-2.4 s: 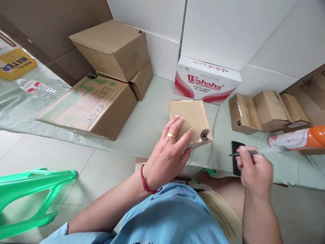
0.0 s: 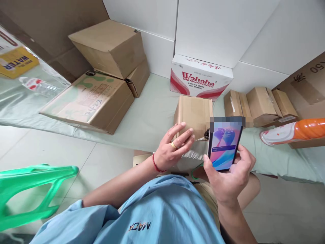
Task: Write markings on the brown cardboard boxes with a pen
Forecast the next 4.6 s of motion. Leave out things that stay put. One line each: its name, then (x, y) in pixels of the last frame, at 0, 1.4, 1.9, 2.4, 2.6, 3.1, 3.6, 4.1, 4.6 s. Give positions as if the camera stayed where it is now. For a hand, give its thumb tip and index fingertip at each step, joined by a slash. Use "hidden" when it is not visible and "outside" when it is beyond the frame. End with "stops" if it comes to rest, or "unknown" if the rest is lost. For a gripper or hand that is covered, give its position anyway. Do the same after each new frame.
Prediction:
small plain brown cardboard box: (194, 118) (218, 110) (218, 111) (218, 110) (202, 96) (211, 96) (217, 99) (203, 109) (196, 126)
black smartphone: (224, 144) (246, 145) (245, 149) (239, 148) (230, 146) (212, 126) (211, 123) (235, 141) (231, 144)
left hand: (184, 143)/(195, 139) (208, 105)/(202, 99) (202, 129)/(198, 129) (198, 115)/(196, 118) (185, 109)/(182, 114) (196, 111)/(192, 117) (200, 114)/(199, 118) (182, 121)/(178, 125) (174, 144)/(170, 149)
right hand: (203, 155)/(236, 143) (229, 148)/(253, 148) (228, 153)/(250, 151) (224, 155)/(245, 151) (216, 154)/(236, 147) (197, 135)/(221, 125) (197, 132)/(220, 123) (223, 146)/(243, 143) (223, 145)/(237, 143)

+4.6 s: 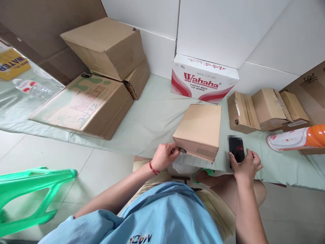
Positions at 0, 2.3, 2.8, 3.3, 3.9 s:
small plain brown cardboard box: (199, 131) (250, 96) stops
larger plain brown cardboard box: (106, 48) (106, 48) (112, 48) (176, 122) (196, 134)
black smartphone: (237, 150) (227, 151) stops
left hand: (175, 151)/(171, 156) (93, 64)/(35, 12) (123, 57)/(95, 26) (147, 106)/(146, 112) (164, 136)/(177, 139)
right hand: (228, 151)/(243, 149) (243, 149)/(243, 148) (246, 161)/(246, 160) (233, 157)/(231, 154) (203, 160)/(209, 139)

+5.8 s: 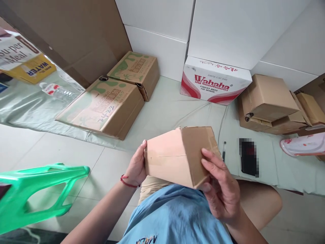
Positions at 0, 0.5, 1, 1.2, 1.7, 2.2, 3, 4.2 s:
larger plain brown cardboard box: (182, 156) (197, 149) (192, 145) (195, 147) (195, 146) (212, 148) (182, 131) (204, 145)
left hand: (149, 140)/(160, 142) (162, 159)/(163, 143) (179, 175)/(191, 164) (166, 174)/(169, 148) (154, 152)/(160, 142) (185, 174)/(185, 173) (157, 127)/(157, 123) (186, 151)/(179, 141)
right hand: (204, 184)/(205, 160) (252, 155)/(236, 152) (215, 155)/(214, 151) (220, 159)/(221, 153) (220, 176)/(221, 169) (212, 164)/(206, 149) (194, 165)/(182, 161) unknown

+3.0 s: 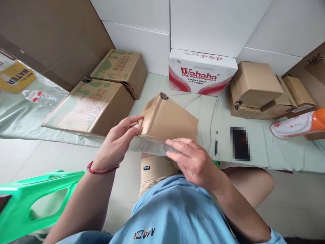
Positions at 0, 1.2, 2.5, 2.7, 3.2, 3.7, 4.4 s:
larger plain brown cardboard box: (169, 123) (189, 135) (184, 134) (182, 133) (182, 134) (182, 134) (178, 133)
black pen: (216, 143) hidden (184, 115) (187, 113) (189, 112) (189, 111) (186, 114)
left hand: (142, 122)/(145, 119) (177, 143)/(170, 135) (182, 165)/(183, 143) (183, 164)/(182, 142) (182, 164)/(182, 142) (183, 164)/(182, 141) (180, 162)/(178, 139)

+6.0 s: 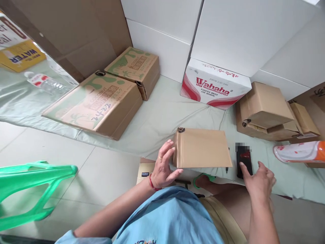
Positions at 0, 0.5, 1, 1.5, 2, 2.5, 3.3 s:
black smartphone: (244, 161) (243, 160) (247, 166) (206, 157) (188, 149) (249, 161) (249, 175)
left hand: (181, 170)/(175, 149) (178, 169)/(175, 142) (179, 168)/(178, 145) (179, 167)/(178, 146) (179, 164)/(178, 146) (180, 165)/(178, 148) (181, 150)/(180, 136)
right hand: (239, 162)/(252, 162) (235, 163)/(251, 167) (239, 170)/(248, 171) (198, 167)/(219, 149) (179, 159)/(201, 142) (231, 165)/(261, 160) (232, 155)/(223, 147)

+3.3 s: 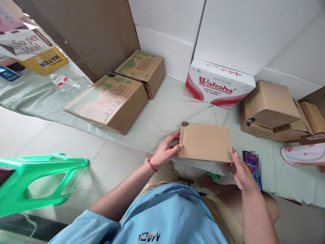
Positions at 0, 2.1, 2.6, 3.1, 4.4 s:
larger plain brown cardboard box: (205, 142) (294, 96) stops
green-printed coconut box marked 2422: hidden (116, 103) (149, 140) (153, 138) (214, 161)
left hand: (182, 145)/(182, 133) (134, 102)/(107, 90) (159, 163)/(162, 122) (123, 149)/(131, 150) (157, 153)/(172, 143)

